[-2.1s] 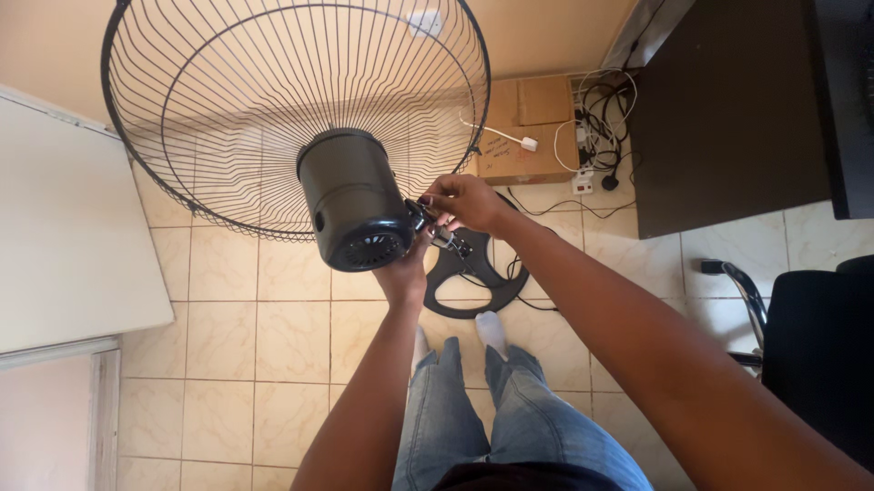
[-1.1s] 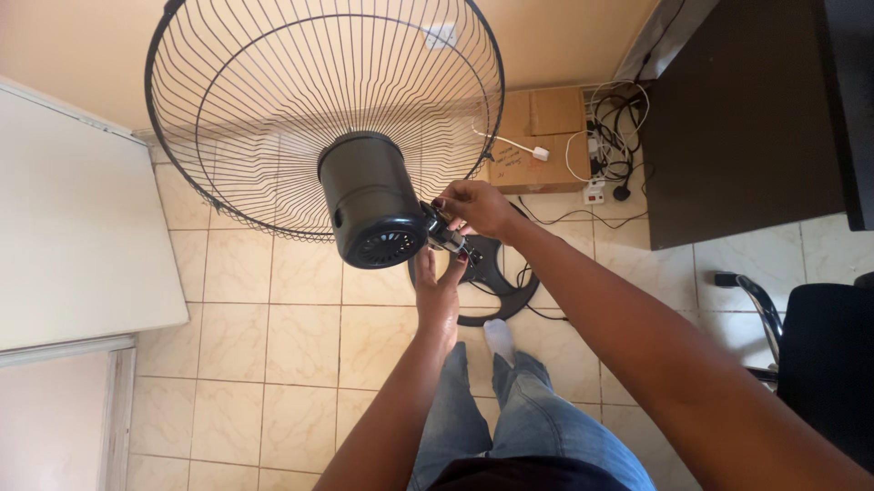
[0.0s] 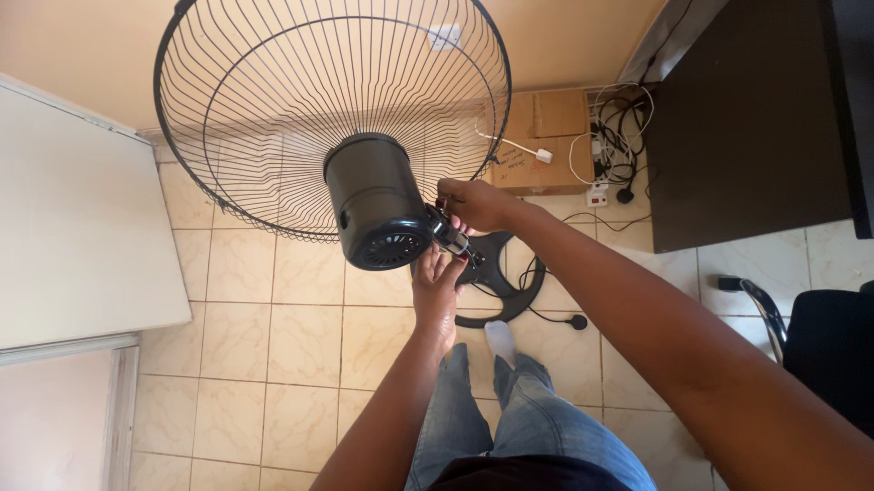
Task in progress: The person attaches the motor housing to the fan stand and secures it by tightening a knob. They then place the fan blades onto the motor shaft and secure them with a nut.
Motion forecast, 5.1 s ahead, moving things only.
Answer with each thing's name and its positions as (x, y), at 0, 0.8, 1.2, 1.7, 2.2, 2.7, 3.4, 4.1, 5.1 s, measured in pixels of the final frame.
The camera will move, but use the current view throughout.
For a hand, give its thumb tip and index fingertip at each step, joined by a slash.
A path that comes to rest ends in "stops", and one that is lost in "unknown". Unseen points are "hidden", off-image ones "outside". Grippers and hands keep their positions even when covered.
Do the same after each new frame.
left hand: (462, 261)/(437, 238) (463, 252)/(438, 235) (462, 248)/(436, 234) (456, 249)/(436, 229) (449, 252)/(426, 235) (450, 255)/(425, 238) (445, 250)/(429, 234) (446, 253)/(437, 241) (456, 252)/(433, 232)

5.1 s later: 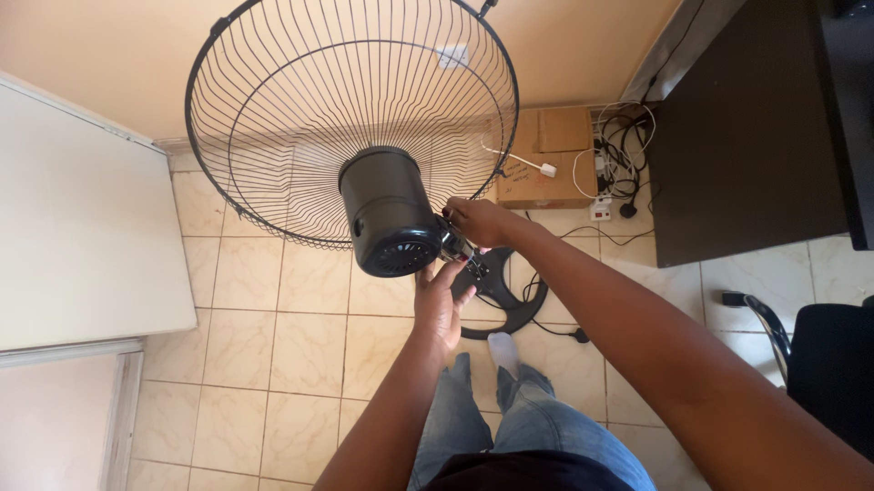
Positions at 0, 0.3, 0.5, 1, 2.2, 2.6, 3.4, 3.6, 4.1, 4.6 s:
black pedestal fan with rear wire guard: (386, 207) (386, 208) (387, 210) (386, 211) (384, 202) (309, 241) stops
left hand: (459, 263)/(437, 243) (460, 263)/(437, 244) (458, 263)/(441, 247) (451, 265)/(442, 250) (467, 268)/(435, 243) (473, 281)/(460, 260) (517, 280)/(526, 260) (535, 282)/(546, 262) (601, 263)/(611, 245) (749, 211)/(748, 196)
right hand: (449, 213)/(450, 219) (448, 212)/(448, 216) (451, 211)/(446, 217) (449, 211)/(447, 223) (475, 238)/(488, 242) (512, 283)/(524, 286) (570, 290)/(568, 298) (594, 294)/(587, 295) (671, 278)/(656, 284) (846, 220)/(822, 231)

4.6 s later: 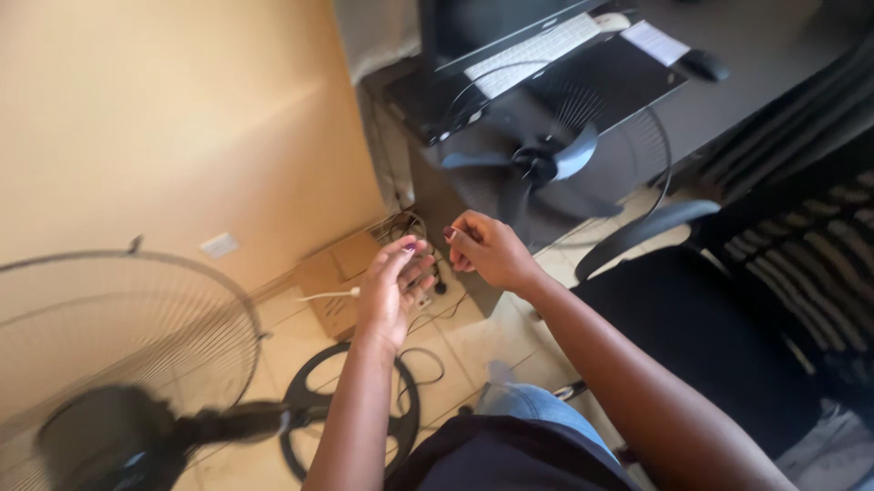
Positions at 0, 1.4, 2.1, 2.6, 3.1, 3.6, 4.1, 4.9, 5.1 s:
grey five-blade fan propeller: (534, 165) (518, 118) (486, 122) (497, 137) (507, 151) (509, 160) (485, 163) stops
small black plastic knob: hidden hidden (551, 156) (557, 144) (550, 143) (514, 167) (437, 212) (275, 421) (253, 438)
left hand: (404, 250)/(410, 240) (501, 192)/(468, 170) (473, 194)/(437, 169) (484, 201)/(449, 179) (495, 211)/(459, 189) (486, 215)/(458, 197) (413, 260)/(385, 251) (248, 466)/(220, 463) outside/(196, 486)
right hand: (450, 233)/(452, 242) (541, 178)/(542, 138) (553, 162)/(544, 146) (561, 146)/(553, 135) (544, 151)/(549, 135) (509, 177)/(503, 164) (432, 220)/(422, 217) (267, 442)/(262, 430) (250, 458)/(243, 445)

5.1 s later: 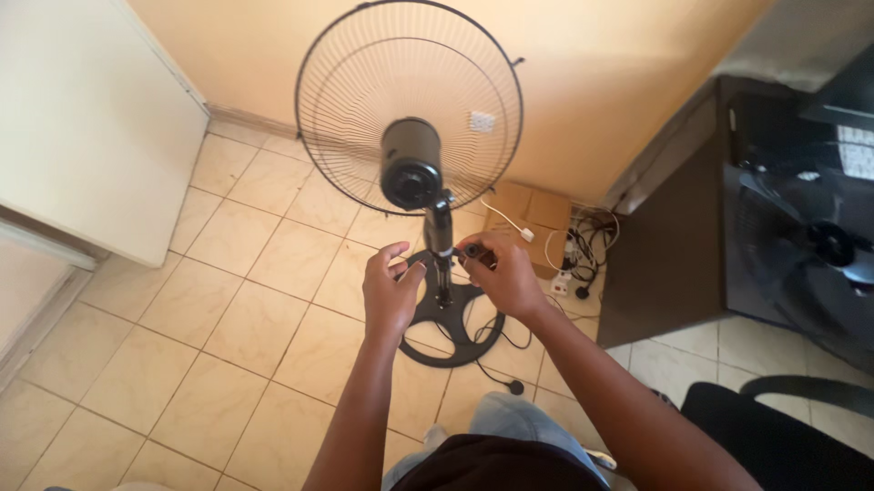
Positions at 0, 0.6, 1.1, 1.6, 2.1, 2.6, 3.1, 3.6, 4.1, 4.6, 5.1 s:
black pedestal fan with rear wire guard: (411, 160) (411, 160) (411, 160) (411, 160) (437, 135) stops
small black plastic knob: (475, 252) (455, 162) (437, 133) (417, 139) (414, 141) (416, 146) (417, 148) (419, 149) (421, 152) (421, 145) (423, 156)
left hand: (423, 265)/(406, 246) (397, 186)/(381, 182) (390, 154)/(392, 130) (412, 137)/(417, 127) (410, 143)/(420, 130) (414, 149)/(424, 136) (419, 148)/(419, 143) (422, 150)/(421, 145) (422, 157)/(424, 148) (423, 154)/(423, 140) (418, 163)/(430, 153)
right hand: (464, 262)/(463, 250) (445, 169)/(443, 153) (427, 140)/(428, 126) (415, 150)/(428, 143) (416, 172)/(462, 141) (413, 170)/(459, 141) (409, 173)/(457, 143) stops

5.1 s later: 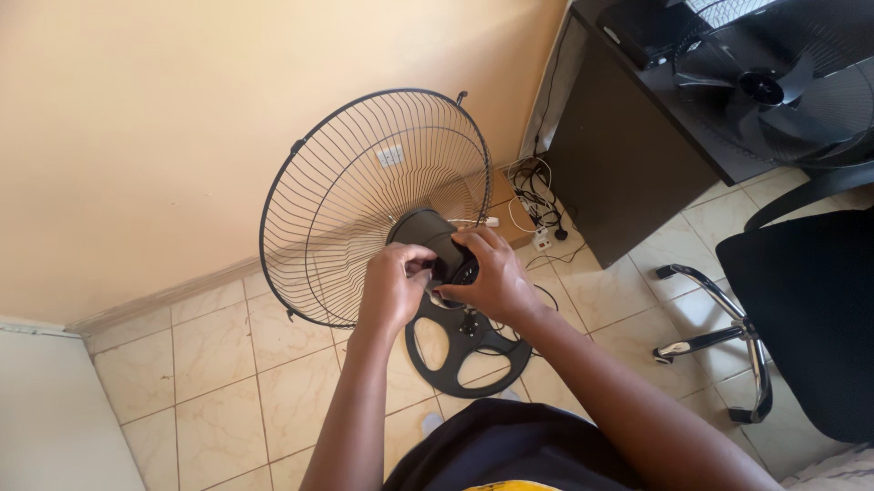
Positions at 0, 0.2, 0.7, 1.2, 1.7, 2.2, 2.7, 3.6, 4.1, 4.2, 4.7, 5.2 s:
left hand: (430, 273)/(432, 255) (437, 269)/(426, 254) (430, 273)/(427, 259) (436, 260)/(418, 270) (428, 272)/(428, 256) (433, 265)/(421, 266) (437, 261)/(421, 246) (436, 261)/(426, 255) (432, 269)/(428, 258) (431, 271)/(430, 259) (435, 263)/(418, 272) (431, 270)/(429, 260)

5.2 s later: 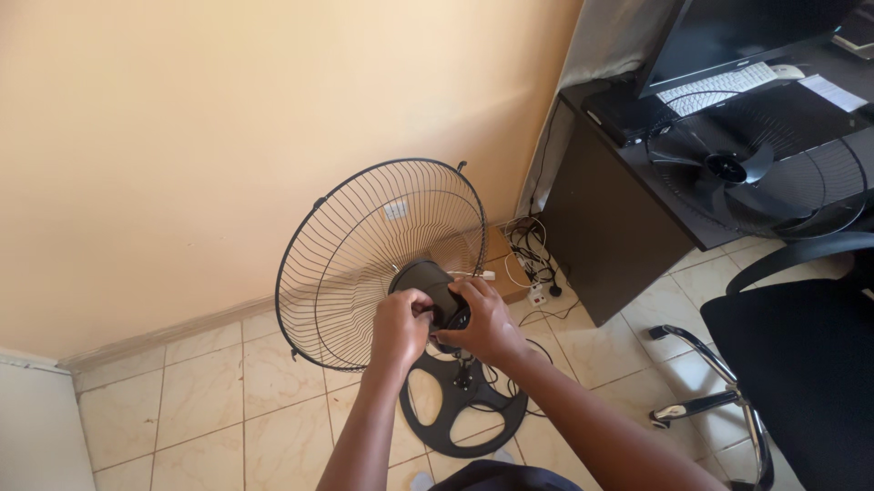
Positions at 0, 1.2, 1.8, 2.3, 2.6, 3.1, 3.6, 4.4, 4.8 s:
left hand: (430, 313)/(429, 304) (429, 313)/(428, 303) (431, 309)/(424, 309) (432, 306)/(421, 306) (431, 306)/(421, 309) (431, 312)/(425, 305) (435, 306)/(419, 319) stops

